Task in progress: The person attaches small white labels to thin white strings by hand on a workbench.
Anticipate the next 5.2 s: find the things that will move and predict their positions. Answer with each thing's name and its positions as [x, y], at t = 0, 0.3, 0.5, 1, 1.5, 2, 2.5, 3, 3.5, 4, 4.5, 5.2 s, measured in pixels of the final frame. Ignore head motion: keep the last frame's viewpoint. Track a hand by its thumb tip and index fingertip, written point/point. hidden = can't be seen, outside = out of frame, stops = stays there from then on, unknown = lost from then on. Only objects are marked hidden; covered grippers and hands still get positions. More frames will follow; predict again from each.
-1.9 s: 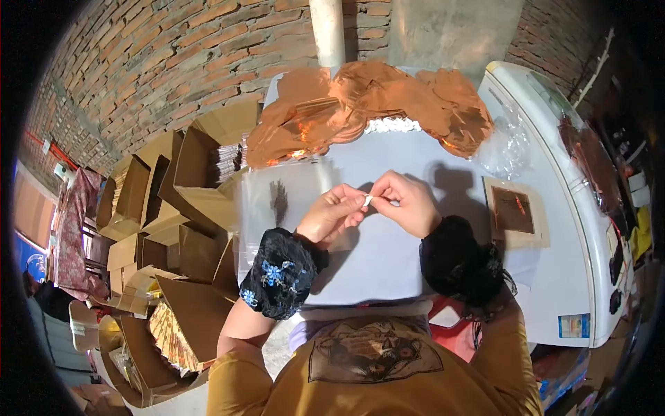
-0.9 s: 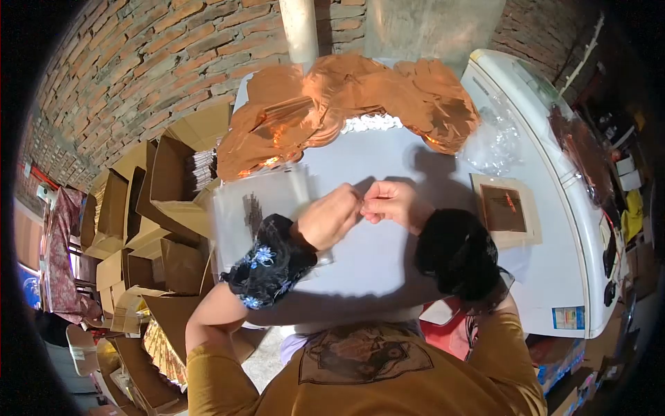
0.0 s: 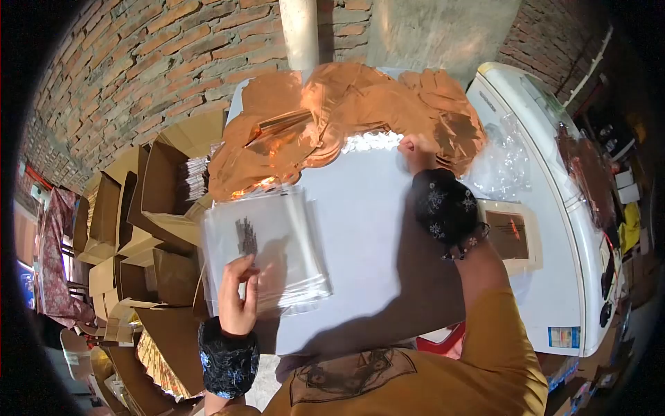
thin white string: hidden hidden hidden hidden hidden hidden hidden hidden [356, 361] [361, 356] [350, 310] [365, 332]
left hand: [253, 278]/[251, 259] [254, 293]/[252, 276] [270, 315]/[271, 300] [326, 361]/[331, 352] [327, 365]/[333, 356] [341, 365]/[347, 356] [341, 353]/[342, 340] [333, 364]/[337, 359] [346, 362]/[347, 358] [351, 361]/[351, 358] [342, 302]/[345, 305] [323, 277]/[333, 266]
right hand: [400, 146]/[405, 144] [407, 155]/[413, 150] [406, 225]/[402, 228] [361, 346]/[359, 335] [370, 349]/[362, 341] [372, 350]/[372, 350] [366, 350]/[366, 346] [372, 353]/[371, 352] [365, 361]/[369, 356] [370, 356]/[372, 352] [363, 305]/[353, 316] [354, 273]/[357, 282]

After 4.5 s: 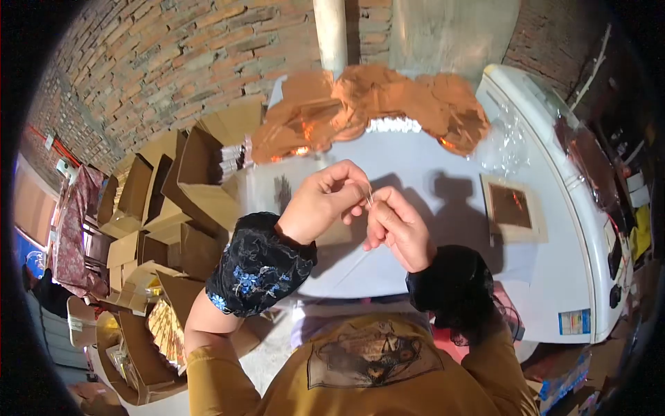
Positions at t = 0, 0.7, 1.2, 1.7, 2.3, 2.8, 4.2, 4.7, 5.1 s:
thin white string: [370, 202] [381, 216] [361, 177] [351, 163] [358, 147] [346, 120] [346, 132] [357, 136] [356, 143]
left hand: [364, 188]/[366, 193] [351, 172]/[359, 158] [355, 175]/[360, 186] [336, 125]/[339, 123] [343, 145]/[362, 137] [326, 130]/[345, 113] [311, 88]/[344, 114] [325, 109]/[359, 133] [323, 117]/[362, 139]
right hand: [380, 201]/[372, 215] [373, 162]/[376, 176] [367, 168]/[366, 178] [364, 174]/[354, 182] [373, 130]/[368, 140] [359, 153]/[351, 167] [362, 112]/[357, 120] [365, 128]/[363, 133] [370, 133]/[363, 137]

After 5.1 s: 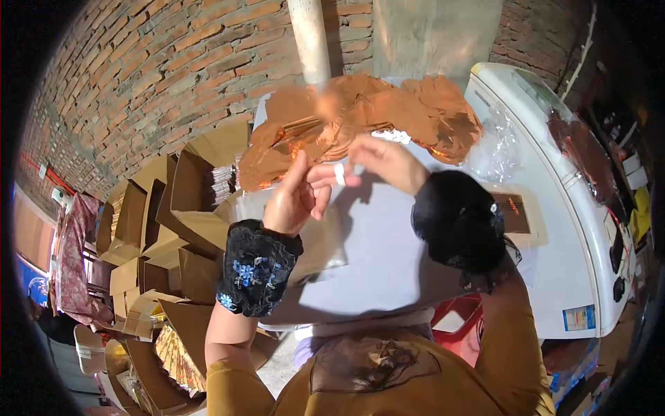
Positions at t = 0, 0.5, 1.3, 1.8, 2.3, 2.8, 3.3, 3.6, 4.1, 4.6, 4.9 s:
thin white string: [340, 174] [338, 164] [340, 185] [341, 186] [342, 189] [351, 202] [354, 200] [356, 206] [360, 216] [370, 225] [368, 202]
left hand: [301, 151]/[346, 169] [317, 166]/[343, 163] [335, 185]/[348, 182] [339, 191]/[344, 187] [342, 194]/[342, 192] [347, 203]/[339, 198] [350, 201]/[341, 193] [352, 210]/[350, 200] [355, 206]/[357, 211] [353, 243]/[361, 235] [351, 236]/[351, 232]
right hand: [353, 162]/[347, 164] [348, 183]/[348, 194] [355, 192]/[349, 194] [355, 201]/[361, 198] [352, 206]/[359, 204] [349, 215]/[347, 190] [356, 209]/[359, 205] [365, 204]/[368, 203] [373, 222]/[372, 215] [374, 225]/[373, 227] [373, 219]/[370, 224]

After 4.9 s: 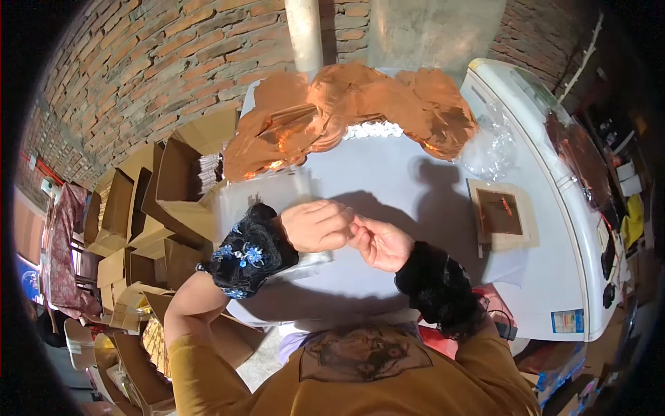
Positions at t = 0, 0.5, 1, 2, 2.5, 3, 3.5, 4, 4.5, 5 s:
thin white string: [356, 198] [355, 166] hidden hidden hidden hidden hidden hidden hidden hidden
thin white string: hidden hidden hidden hidden hidden [381, 318] [381, 304] [390, 300] [368, 278] [361, 188]
left hand: [337, 234]/[336, 230] [347, 182]/[352, 171] [276, 210]/[280, 195] [338, 325]/[351, 315] [336, 333]/[349, 320] [345, 334]/[354, 323] [364, 310]/[363, 308] [378, 305]/[377, 299] [380, 261]/[374, 253] [339, 175]/[336, 175]
right hand: [360, 216]/[357, 221] [363, 167]/[362, 169] [366, 130]/[371, 127] [372, 306]/[368, 292] [396, 325]/[390, 317] [405, 318]/[403, 317] [403, 304]/[400, 302] [404, 301]/[401, 300] [394, 255]/[392, 255] [378, 195]/[371, 209]

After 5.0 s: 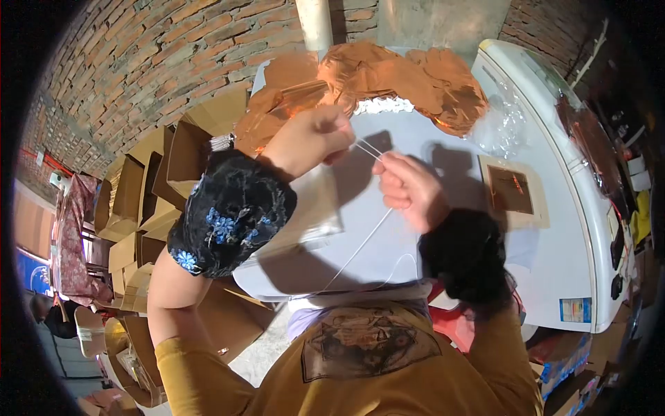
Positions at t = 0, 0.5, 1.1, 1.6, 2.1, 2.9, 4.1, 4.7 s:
thin white string: [372, 152] [373, 157] [338, 160] [347, 233] [381, 188] [392, 188] [325, 120] [337, 99]
left hand: [350, 139]/[347, 140] [369, 174]/[371, 150] [321, 109]/[334, 112] [317, 111]/[329, 101] [343, 151]/[361, 158] [315, 136]/[334, 144] [319, 115]/[327, 105] [288, 70]/[342, 83]
right hand: [389, 159]/[382, 174] [392, 170]/[386, 170] [342, 187]/[338, 202] [337, 163]/[335, 175] [367, 110]/[369, 132] [390, 107]/[389, 121] [346, 163]/[344, 172] [359, 110]/[351, 126]

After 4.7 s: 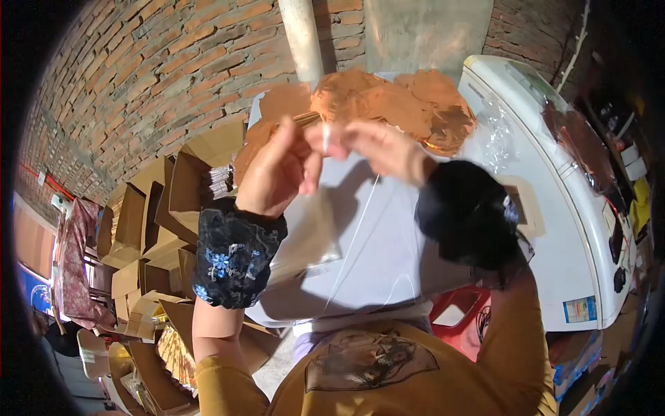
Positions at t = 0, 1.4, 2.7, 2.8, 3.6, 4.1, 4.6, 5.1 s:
thin white string: [326, 137] [327, 152] [320, 162] [331, 176] [340, 193] [347, 205] [346, 213] [343, 212]
left hand: [281, 115]/[331, 122] [283, 119]/[324, 131] [287, 155]/[328, 165] [304, 164]/[336, 175] [335, 194]/[342, 196] [344, 201]/[345, 208] [340, 207]/[344, 215] [310, 197]/[330, 192]
right hand: [348, 146]/[342, 161] [340, 132]/[333, 141] [331, 180]/[332, 184] [335, 164]/[334, 171] [346, 183]/[345, 182] [342, 221]/[343, 200] [350, 213]/[355, 210] [354, 218]/[361, 213]

